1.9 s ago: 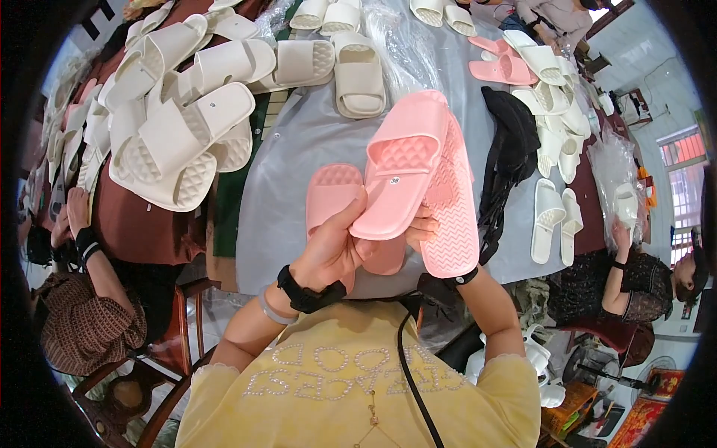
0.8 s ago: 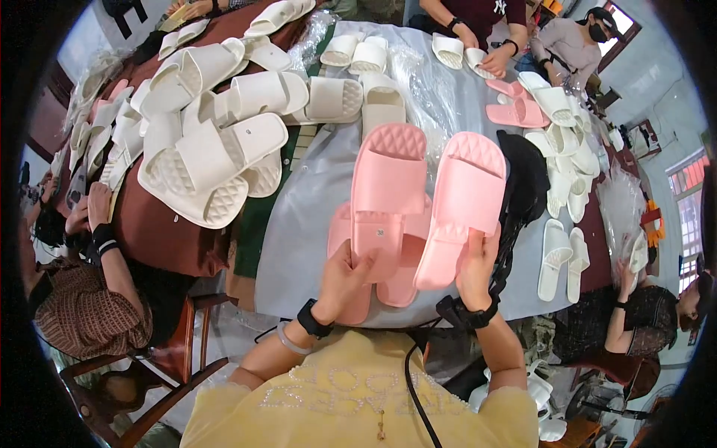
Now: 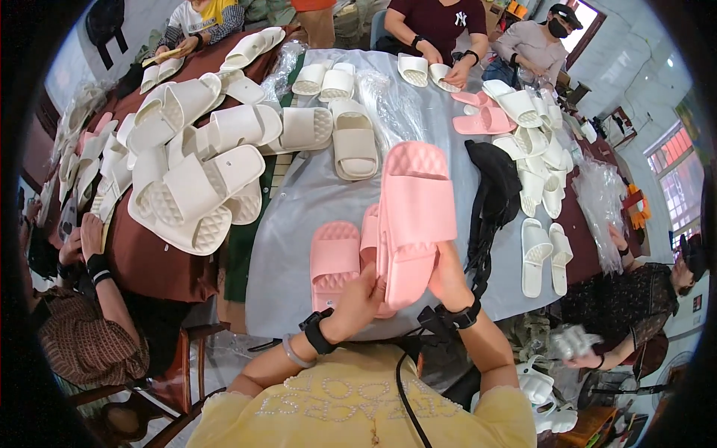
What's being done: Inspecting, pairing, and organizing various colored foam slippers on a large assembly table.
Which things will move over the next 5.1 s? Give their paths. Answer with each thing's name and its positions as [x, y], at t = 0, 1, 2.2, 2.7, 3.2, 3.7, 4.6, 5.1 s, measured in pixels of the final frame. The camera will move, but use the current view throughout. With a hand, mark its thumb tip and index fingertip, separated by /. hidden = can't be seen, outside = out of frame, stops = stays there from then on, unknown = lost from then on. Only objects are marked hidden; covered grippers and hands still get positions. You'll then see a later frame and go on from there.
pink foam slipper: [389, 241] [405, 230] outside [300, 430] [332, 441] [305, 440] [308, 440] hidden
pink foam slipper: [417, 218] [435, 222] outside [293, 416] [326, 428] [307, 429] [316, 430] hidden
pink foam slipper: [373, 246] [373, 246] [373, 246] [373, 246] [373, 246] [373, 246] [382, 266] [363, 293]
left hand: [392, 278]/[388, 275] [419, 322]/[400, 269] outside [321, 441]/[317, 434] outside [316, 425]/[301, 425] [315, 431]/[312, 434] [304, 294]/[281, 273]
right hand: [434, 226]/[419, 218] [431, 237]/[417, 226] [372, 258]/[348, 250] [373, 262]/[352, 253] [374, 263]/[350, 254] [377, 250]/[360, 238] [384, 256]/[367, 223] [368, 277]/[341, 244]

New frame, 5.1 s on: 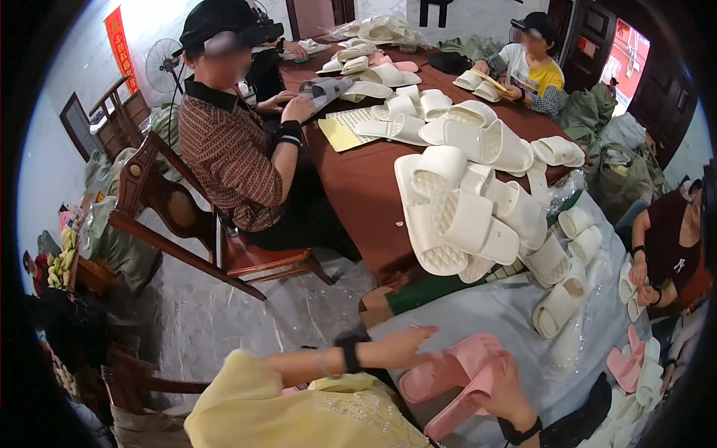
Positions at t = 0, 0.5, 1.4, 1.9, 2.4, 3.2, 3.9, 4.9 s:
pink foam slipper: [446, 370] [454, 373] [619, 398] [613, 399] stops
pink foam slipper: [468, 401] [472, 406] [631, 406] [612, 420] stops
gray foam slipper: [319, 87] [319, 87] [319, 87] [319, 87] [319, 87] [417, 122] [565, 322] [465, 376]
gray foam slipper: [329, 96] [329, 96] [329, 96] [329, 96] [329, 96] [424, 182] [576, 401] [492, 413]
left hand: [434, 357]/[437, 328] [447, 369]/[460, 344] [324, 168]/[340, 162] [306, 167]/[338, 159] [391, 182]/[376, 160] [415, 130]/[413, 138] [565, 361]/[570, 347] [430, 385]/[437, 357]
right hand: [476, 394]/[491, 359] [465, 390]/[494, 352] [626, 412]/[626, 412] [572, 413]/[582, 400] [549, 437]/[554, 420] [555, 427]/[569, 409] [490, 418]/[519, 392] [498, 429]/[511, 426]

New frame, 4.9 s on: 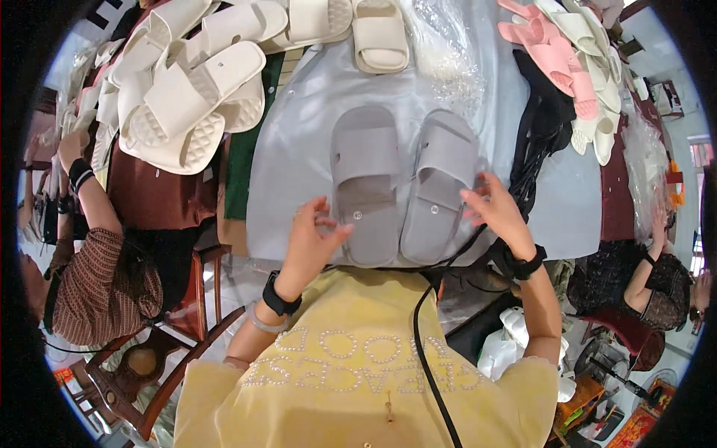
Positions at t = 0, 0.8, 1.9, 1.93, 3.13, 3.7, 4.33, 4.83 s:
gray foam slipper: [366, 185] [365, 155] [346, 121] [346, 117] [195, 368] [306, 369] [297, 341] [340, 368]
gray foam slipper: [438, 185] [474, 168] [462, 118] [464, 116] [211, 404] [315, 386] [290, 329] [343, 380]
left hand: [347, 230]/[323, 201] [347, 188]/[343, 171] [331, 140]/[349, 153] [331, 140]/[345, 149] [281, 434]/[248, 417] [331, 390]/[331, 380] [322, 340]/[325, 349] [366, 381]/[366, 378]
right hand: [467, 191]/[481, 172] [495, 180]/[500, 165] [485, 155]/[509, 116] [486, 155]/[510, 116] [386, 187]/[355, 171] [371, 203]/[349, 201] unknown

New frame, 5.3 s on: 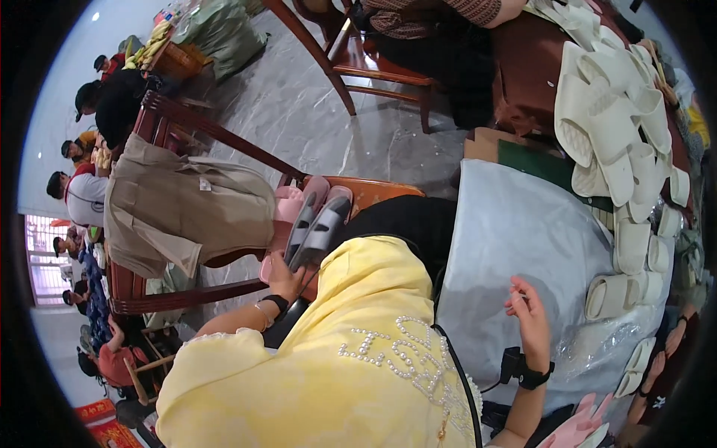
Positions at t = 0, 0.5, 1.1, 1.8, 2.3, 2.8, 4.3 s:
pink foam slipper: outside outside outside outside outside outside [552, 441]
cream foam slipper: [611, 298] [611, 298] [611, 298] [599, 301] [597, 290] [532, 271] [567, 284]
cream foam slipper: [641, 290] [641, 290] [641, 290] [638, 290] [634, 300] [556, 336] [565, 327]
left hand: [305, 265]/[287, 254] [323, 239]/[312, 226] [654, 287]/[644, 289] [586, 298]/[591, 277] [580, 293]/[616, 265] [577, 263]/[591, 274] [502, 248]/[554, 239]
right hand: [515, 294]/[513, 279] [537, 316]/[541, 301] [574, 398]/[582, 391] [611, 313]/[617, 323] [607, 326]/[612, 328] [544, 352]/[562, 353] [543, 435]/[563, 429]

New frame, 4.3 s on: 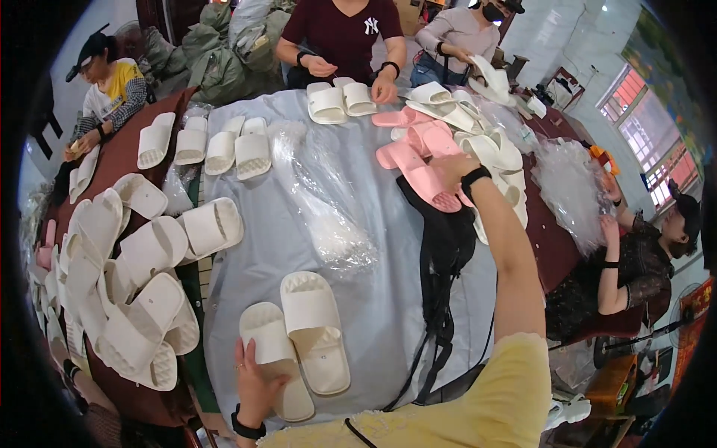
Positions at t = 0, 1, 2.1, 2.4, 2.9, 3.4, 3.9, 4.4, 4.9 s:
pink foam slipper: [423, 179] [182, 346] [349, 354] [416, 349] [357, 346] [354, 353] [310, 357] [295, 360] [294, 359]
pink foam slipper: [450, 162] [239, 323] [375, 318] [385, 322] [385, 311] [384, 314] [345, 322] [340, 338] [341, 357]
cream foam slipper: [274, 358] [287, 431] [287, 431] [270, 382] [256, 349] [196, 233] [219, 250] stops
cream foam slipper: [315, 332] [315, 332] [315, 332] [315, 332] [307, 326] [250, 227] [265, 229] stops
left hand: [283, 381]/[249, 342] [204, 354]/[188, 341] [338, 383]/[338, 365] [303, 368]/[283, 361] [298, 314]/[289, 327] [228, 226]/[224, 226] [288, 388]/[265, 366] [316, 419]/[294, 389] [317, 418]/[296, 386]
right hand: [447, 187]/[433, 163] [203, 310]/[205, 326] [354, 346]/[350, 334] [398, 351]/[388, 339] [373, 341]/[367, 326] [367, 344]/[373, 327] [330, 356]/[330, 331] [374, 340]/[379, 314] [361, 349]/[356, 317]

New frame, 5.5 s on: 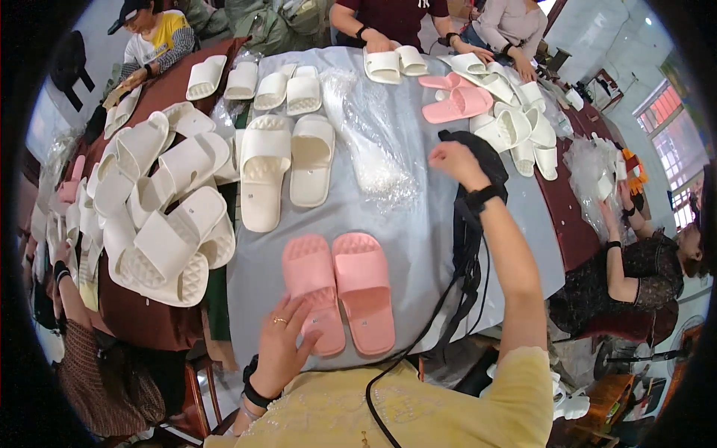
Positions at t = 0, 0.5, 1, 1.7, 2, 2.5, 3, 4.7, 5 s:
cream foam slipper: [176, 233] [176, 233] [176, 233] [176, 233] [176, 233] [176, 233] [178, 237] [530, 250] [530, 250]
thin clear plastic tie: hidden hidden [407, 275] hidden hidden hidden hidden [365, 302] hidden
left hand: [316, 335]/[308, 305] [348, 334]/[354, 314] [399, 263]/[411, 268] [403, 377]/[408, 380] [332, 335]/[341, 339] [287, 332]/[291, 322] [214, 324]/[216, 314] [322, 345]/[324, 339] [347, 375]/[348, 370]
right hand: [432, 163]/[434, 159] [450, 229]/[451, 225] [420, 280]/[420, 274] [409, 193]/[412, 175] [440, 253]/[439, 240] [262, 275]/[255, 267] [150, 210]/[162, 198] [491, 268]/[479, 267] [370, 310]/[358, 311]

